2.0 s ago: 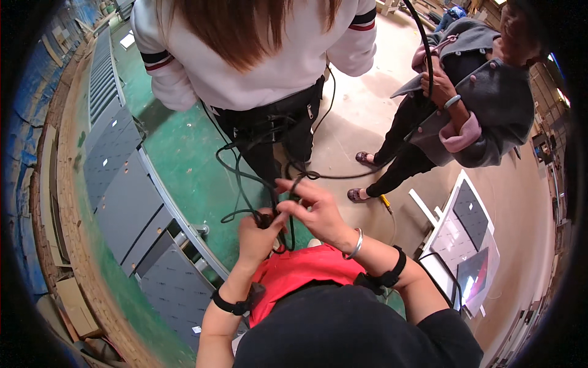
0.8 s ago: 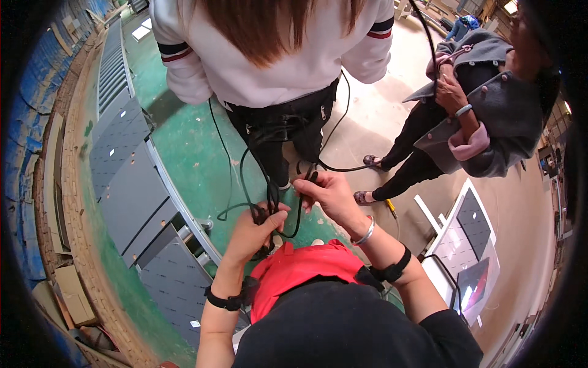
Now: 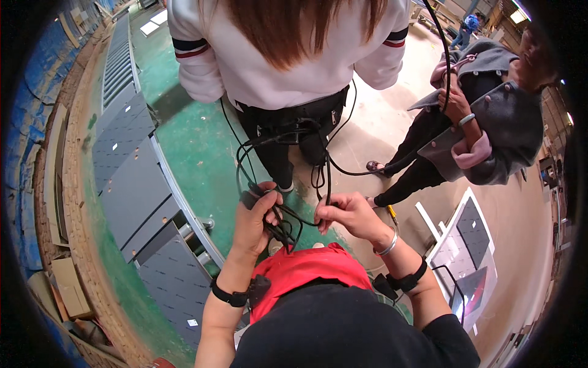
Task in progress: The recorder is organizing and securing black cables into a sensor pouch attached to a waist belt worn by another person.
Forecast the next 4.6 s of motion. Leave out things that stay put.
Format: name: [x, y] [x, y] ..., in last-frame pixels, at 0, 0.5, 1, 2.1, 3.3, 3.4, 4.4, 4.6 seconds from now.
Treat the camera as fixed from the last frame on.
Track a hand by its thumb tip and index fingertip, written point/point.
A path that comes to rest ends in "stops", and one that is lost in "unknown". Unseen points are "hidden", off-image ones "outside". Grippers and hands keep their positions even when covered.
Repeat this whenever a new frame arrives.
black cable bundle: [277, 219] [268, 262] [292, 232] [276, 203] [288, 214] [289, 213] [296, 209] [292, 203]
left hand: [273, 193]/[273, 183] [267, 241]/[280, 244] [279, 198]/[294, 209] [267, 163]/[270, 160] [283, 172]/[294, 178] [284, 172]/[294, 179] [293, 188]/[297, 178] [295, 194]/[299, 183]
right hand: [321, 208]/[318, 217] [342, 210]/[335, 224] [314, 244]/[324, 255] [318, 212]/[317, 219] [362, 205]/[342, 208] [362, 203]/[341, 203] [364, 215]/[363, 222] [375, 195]/[365, 206]

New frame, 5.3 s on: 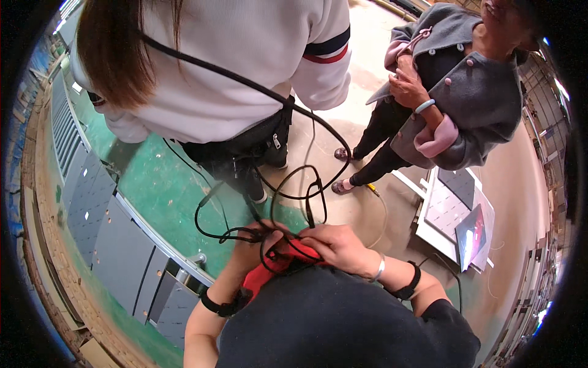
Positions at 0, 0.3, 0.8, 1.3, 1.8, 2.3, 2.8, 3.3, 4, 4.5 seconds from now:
black cable bundle: [276, 241] [272, 223] [264, 223] [269, 219] [257, 243] [245, 237] [233, 246] [250, 261] [243, 233] [253, 243]
left hand: [280, 232]/[283, 229] [285, 218]/[287, 216] [273, 205]/[269, 206] [275, 229]/[276, 197] [262, 235]/[268, 230] [230, 223]/[248, 222] [243, 234]/[242, 235] [263, 271]/[259, 261] [253, 242]/[254, 231] [264, 246]/[263, 245]
right hand: [307, 242]/[304, 239] [293, 229]/[292, 220] [272, 283]/[282, 220] [282, 243]/[287, 227] [281, 268]/[278, 237] [315, 276]/[309, 279] [342, 243]/[341, 235] [282, 234]/[275, 224] [247, 248]/[256, 211] [243, 223]/[241, 221]

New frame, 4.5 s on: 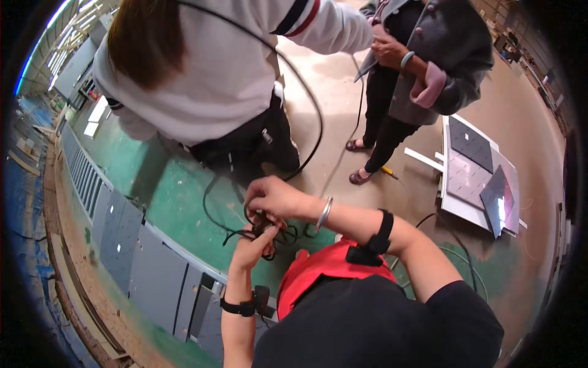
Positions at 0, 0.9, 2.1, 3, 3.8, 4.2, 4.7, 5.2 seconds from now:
black cable bundle: [264, 225] [239, 225] [251, 226] [259, 232] [253, 233] [250, 240] [259, 242] [275, 248]
left hand: [275, 227]/[274, 227] [248, 218]/[254, 220] [255, 216]/[258, 217] [277, 236]/[278, 230] [264, 229]/[265, 233] [266, 236]/[261, 233] [260, 240]/[273, 243] [283, 256]/[286, 238]
right hand: [251, 207]/[250, 207] [293, 195]/[291, 200] [265, 218]/[264, 214] [238, 225]/[247, 228] [262, 229]/[254, 230] [247, 227]/[249, 221] [294, 222]/[273, 220] [277, 232]/[278, 236]

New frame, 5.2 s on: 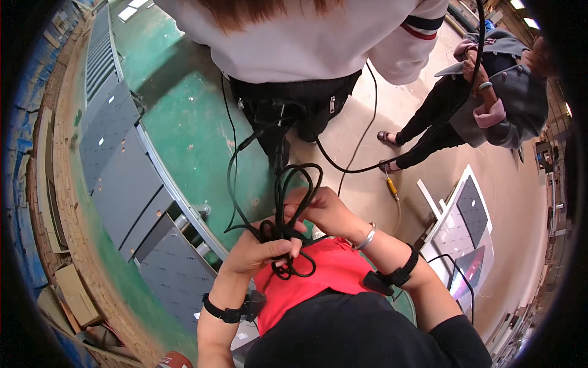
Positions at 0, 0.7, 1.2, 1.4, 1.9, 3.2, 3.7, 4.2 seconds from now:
black cable bundle: [281, 228] [292, 200] [293, 201] [299, 198] [302, 202] [289, 221] [294, 223] [305, 218]
left hand: [290, 246]/[298, 223] [292, 208]/[283, 196] [297, 206]/[289, 189] [304, 208]/[291, 195] [292, 196]/[297, 197] [251, 205]/[251, 223] [272, 226]/[271, 223] [278, 239]/[271, 230]
right hand: [290, 210]/[287, 214] [315, 213]/[308, 203] [308, 215]/[303, 201] [315, 205]/[311, 193] [309, 211]/[310, 203] [298, 226]/[293, 215] [302, 222]/[298, 203] [315, 202]/[309, 179]

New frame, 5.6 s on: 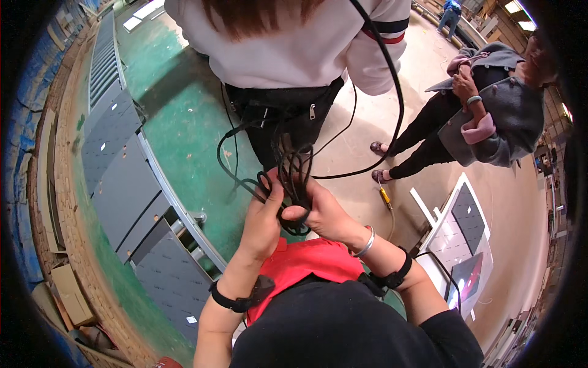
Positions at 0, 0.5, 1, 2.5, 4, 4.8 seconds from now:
black cable bundle: [291, 189] [303, 194] [294, 204] [296, 207] [295, 198] [301, 200]
left hand: [275, 181]/[287, 166] [297, 173]/[306, 172] [278, 164]/[284, 181] [301, 201]/[291, 187] [291, 213]/[292, 212] [304, 216]/[301, 229]
right hand: [281, 215]/[280, 177] [301, 224]/[305, 195] [315, 221]/[313, 202] [294, 234]/[307, 203] [304, 218]/[309, 210] [314, 214]/[311, 198]

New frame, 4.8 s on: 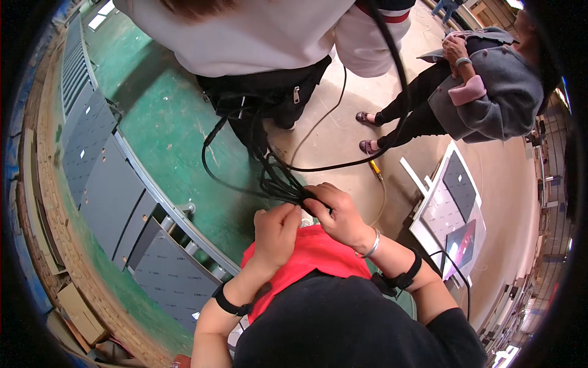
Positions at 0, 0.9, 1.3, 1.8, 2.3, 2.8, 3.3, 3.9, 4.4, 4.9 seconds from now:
black cable bundle: [292, 191] [289, 180] [264, 172] [230, 181] [233, 185] [235, 177] [231, 178] [234, 173] [224, 177] [193, 179]
left hand: [298, 209]/[296, 223] [293, 200]/[288, 192] [289, 199]/[281, 173] [239, 190]/[255, 187] [245, 196]/[248, 202] [249, 194]/[231, 179] [249, 198]/[247, 187] [232, 184]/[252, 198] [220, 187]/[246, 190] [180, 172]/[204, 174]
right hand: [309, 206]/[303, 188] [306, 202]/[299, 180] [278, 188]/[270, 160] [251, 184]/[244, 176] [244, 189]/[244, 179] [230, 205]/[240, 204] [247, 199]/[255, 201] [259, 181]/[262, 182] [240, 196]/[239, 184] [243, 195]/[240, 187]

